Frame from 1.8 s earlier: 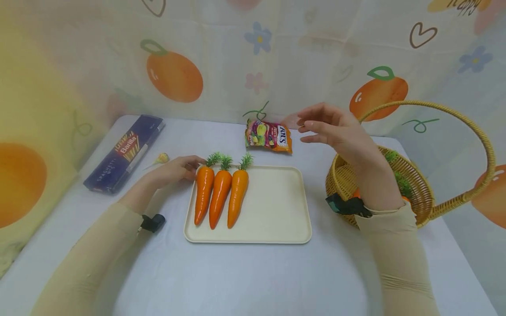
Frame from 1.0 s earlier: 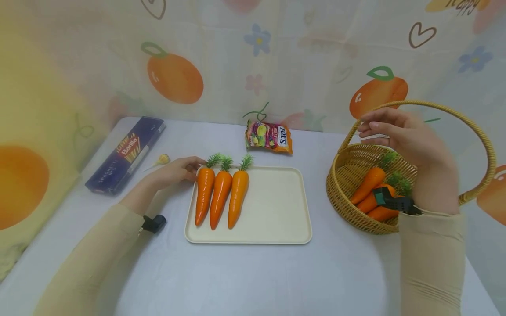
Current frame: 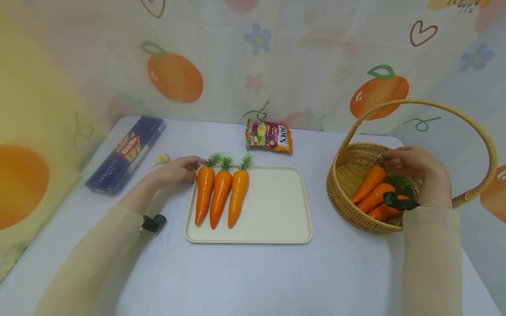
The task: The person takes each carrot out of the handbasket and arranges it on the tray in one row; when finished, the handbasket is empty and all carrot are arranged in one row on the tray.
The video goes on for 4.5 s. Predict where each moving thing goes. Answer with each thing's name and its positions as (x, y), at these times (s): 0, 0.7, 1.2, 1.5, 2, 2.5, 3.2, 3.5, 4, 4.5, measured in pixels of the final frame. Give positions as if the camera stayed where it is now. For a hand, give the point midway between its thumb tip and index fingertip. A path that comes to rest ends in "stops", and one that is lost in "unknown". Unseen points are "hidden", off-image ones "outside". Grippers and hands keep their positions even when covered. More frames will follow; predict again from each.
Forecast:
orange toy carrot with green top: (370, 183) (366, 183) (363, 181) (364, 182) (367, 179) (378, 157) (335, 164) (313, 171) (287, 181) (267, 193)
right hand: (378, 154) (361, 167) (356, 169) (355, 170) (359, 166) (375, 140) (329, 145) (307, 150) (279, 161) (258, 175)

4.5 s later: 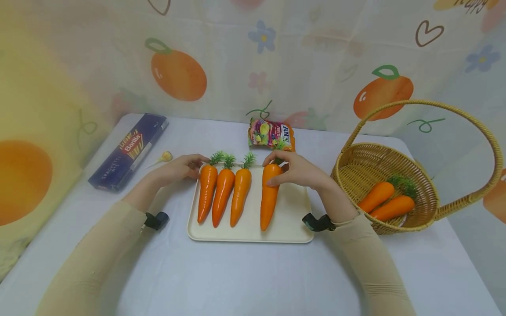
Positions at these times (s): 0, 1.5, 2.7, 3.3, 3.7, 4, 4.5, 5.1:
orange toy carrot with green top: (270, 192) (258, 195) (258, 194) (260, 195) stops
right hand: (261, 174) (249, 178) (248, 174) (253, 170) (259, 165) (270, 155) (316, 136) (377, 134)

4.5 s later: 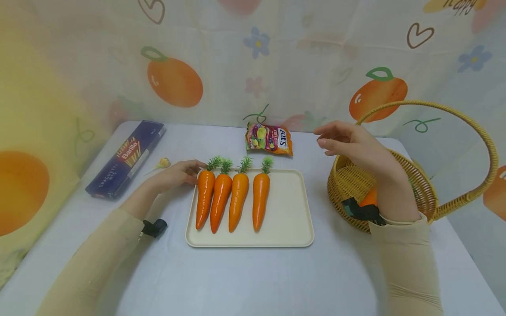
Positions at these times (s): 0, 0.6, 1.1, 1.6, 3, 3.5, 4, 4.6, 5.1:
orange toy carrot with green top: (372, 197) (372, 197) (372, 197) (372, 197) (368, 193) (367, 193) (367, 191) (370, 177) (361, 166)
right hand: (312, 138) (372, 134) (383, 145) (378, 162) (361, 180) (354, 183) (354, 181) (361, 161) (355, 146)

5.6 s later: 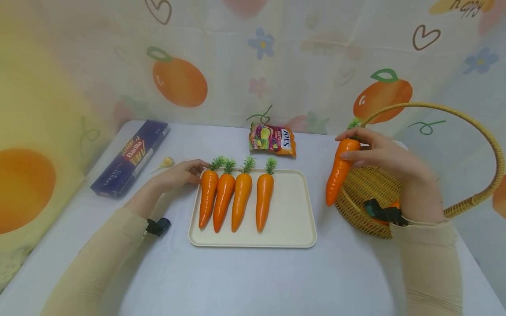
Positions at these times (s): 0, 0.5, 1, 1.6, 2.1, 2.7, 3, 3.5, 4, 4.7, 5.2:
orange toy carrot with green top: (341, 169) (317, 179) (300, 188) (287, 194) (282, 196) (276, 198) stops
right hand: (334, 149) (308, 159) (290, 168) (276, 175) (271, 179) (265, 180) (264, 180) (264, 180) (265, 179) (275, 169) (294, 154)

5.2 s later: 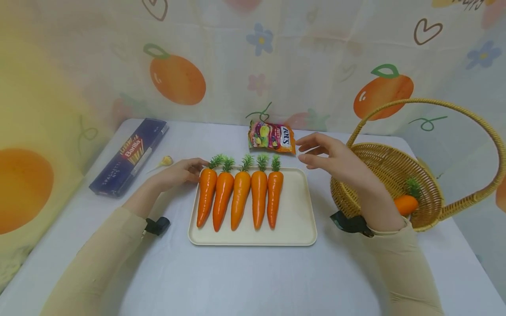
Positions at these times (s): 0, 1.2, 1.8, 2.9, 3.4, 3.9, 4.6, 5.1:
orange toy carrot with green top: (402, 206) (402, 206) (402, 206) (390, 208) (385, 204) (381, 199) (370, 191) (369, 190)
right hand: (293, 152) (365, 132) (390, 147) (384, 183) (386, 186) (377, 182) (359, 174) (358, 178)

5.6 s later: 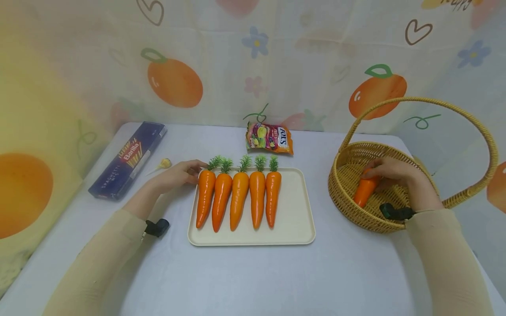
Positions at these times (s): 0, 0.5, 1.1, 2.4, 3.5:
orange toy carrot with green top: (366, 187) (373, 168) (355, 164) (298, 191) (288, 200)
right hand: (357, 174) (369, 150) (349, 144) (288, 171) (278, 181)

